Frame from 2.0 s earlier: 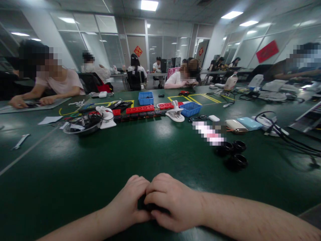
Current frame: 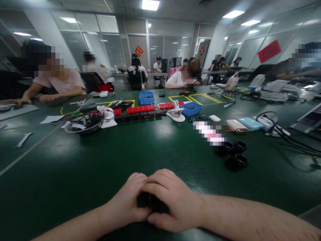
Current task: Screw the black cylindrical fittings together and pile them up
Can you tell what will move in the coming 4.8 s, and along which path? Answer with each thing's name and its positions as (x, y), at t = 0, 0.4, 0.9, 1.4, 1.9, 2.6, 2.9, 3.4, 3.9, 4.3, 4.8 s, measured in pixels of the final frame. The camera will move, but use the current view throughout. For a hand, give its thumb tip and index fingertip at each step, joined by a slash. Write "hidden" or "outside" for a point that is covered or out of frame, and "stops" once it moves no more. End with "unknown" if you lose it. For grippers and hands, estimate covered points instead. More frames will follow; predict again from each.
left hand: (152, 208)/(157, 192) (154, 205)/(150, 194) (154, 205)/(151, 198) (157, 226)/(156, 187) (152, 205)/(152, 195) (157, 213)/(157, 190) (156, 211)/(154, 188) (148, 205)/(152, 198) (150, 217)/(157, 200) (158, 214)/(157, 186) (152, 208)/(154, 199)
right hand: (149, 221)/(140, 193) (149, 209)/(148, 192) (158, 206)/(151, 214) (150, 209)/(145, 189) (152, 207)/(146, 201) (158, 213)/(146, 215) (147, 213)/(144, 192) (156, 207)/(148, 206) (163, 217)/(151, 224) (145, 220)/(145, 194) (154, 210)/(147, 208)

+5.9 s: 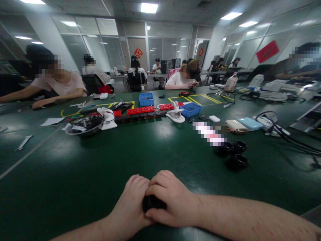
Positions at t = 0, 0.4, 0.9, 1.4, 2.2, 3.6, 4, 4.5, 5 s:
left hand: (156, 212)/(154, 198) (155, 215)/(154, 202) (156, 223)/(160, 188) (153, 207)/(152, 197) (156, 226)/(162, 194) (157, 224)/(162, 193) (158, 213)/(156, 198) (156, 215)/(154, 203) (156, 219)/(156, 198)
right hand: (146, 219)/(146, 196) (157, 214)/(146, 214) (159, 215)/(143, 215) (148, 214)/(148, 200) (161, 224)/(150, 227) (161, 228)/(147, 227) (144, 221)/(149, 198) (155, 217)/(149, 221) (161, 222)/(148, 225)

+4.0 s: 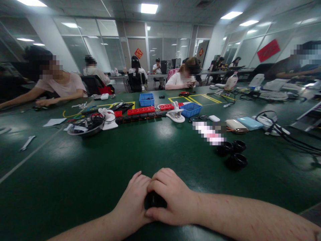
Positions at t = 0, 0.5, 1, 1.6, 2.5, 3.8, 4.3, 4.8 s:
left hand: (158, 210)/(157, 196) (156, 213)/(154, 201) (156, 215)/(156, 196) (157, 206)/(153, 200) (159, 224)/(162, 188) (155, 220)/(159, 192) (159, 208)/(157, 197) (155, 214)/(154, 203)
right hand: (145, 217)/(150, 195) (155, 214)/(150, 217) (161, 218)/(148, 221) (148, 214)/(149, 198) (156, 218)/(148, 214) (161, 218)/(156, 223) (148, 217)/(150, 200) (160, 216)/(152, 222)

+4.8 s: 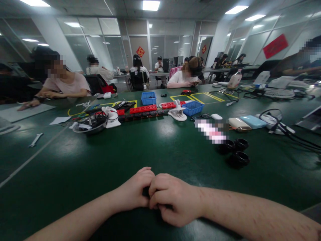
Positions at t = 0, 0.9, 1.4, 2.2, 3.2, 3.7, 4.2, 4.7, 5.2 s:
left hand: (157, 207)/(156, 197) (157, 205)/(159, 195) (157, 211)/(162, 195) (157, 204)/(155, 192) (164, 215)/(160, 187) (158, 201)/(154, 193) (155, 213)/(163, 188) (157, 203)/(156, 191) (156, 213)/(157, 196)
right hand: (162, 208)/(154, 214) (153, 205)/(151, 200) (162, 209)/(155, 219) (150, 205)/(152, 196) (150, 211)/(148, 196) (157, 203)/(151, 206) (162, 211)/(150, 216) (151, 203)/(151, 194) (160, 203)/(150, 207)

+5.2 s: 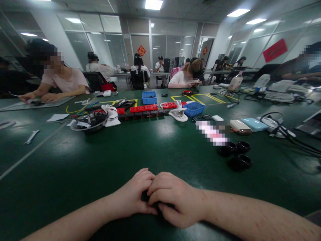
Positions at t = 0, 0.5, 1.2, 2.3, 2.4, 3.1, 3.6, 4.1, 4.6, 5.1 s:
left hand: (157, 217)/(158, 200) (160, 224)/(160, 186) (157, 209)/(155, 197) (159, 209)/(155, 193) (155, 206)/(154, 195) (156, 219)/(165, 184) (159, 206)/(155, 195) (159, 214)/(157, 203) (161, 220)/(162, 184) (157, 206)/(155, 198)
right hand: (163, 208)/(152, 212) (156, 210)/(149, 194) (159, 203)/(151, 200) (150, 213)/(150, 194) (152, 208)/(152, 196) (163, 215)/(154, 217) (151, 211)/(152, 197) (163, 213)/(157, 216) (160, 214)/(151, 208) (155, 209)/(153, 200)

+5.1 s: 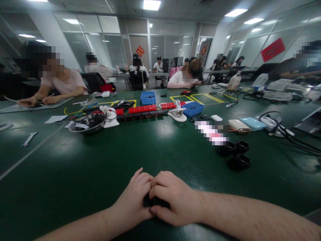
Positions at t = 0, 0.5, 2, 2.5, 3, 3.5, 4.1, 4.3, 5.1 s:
left hand: (156, 208)/(154, 200) (155, 214)/(156, 204) (158, 218)/(159, 203) (159, 222)/(160, 194) (153, 209)/(153, 204) (159, 218)/(156, 205) (164, 215)/(157, 194) (156, 207)/(153, 200) (156, 201)/(159, 197)
right hand: (153, 212)/(151, 202) (164, 219)/(153, 225) (164, 218)/(159, 225) (159, 214)/(150, 207) (152, 212)/(151, 204) (164, 220)/(158, 227) (151, 220)/(147, 199) (151, 212)/(150, 205) (165, 215)/(151, 223)

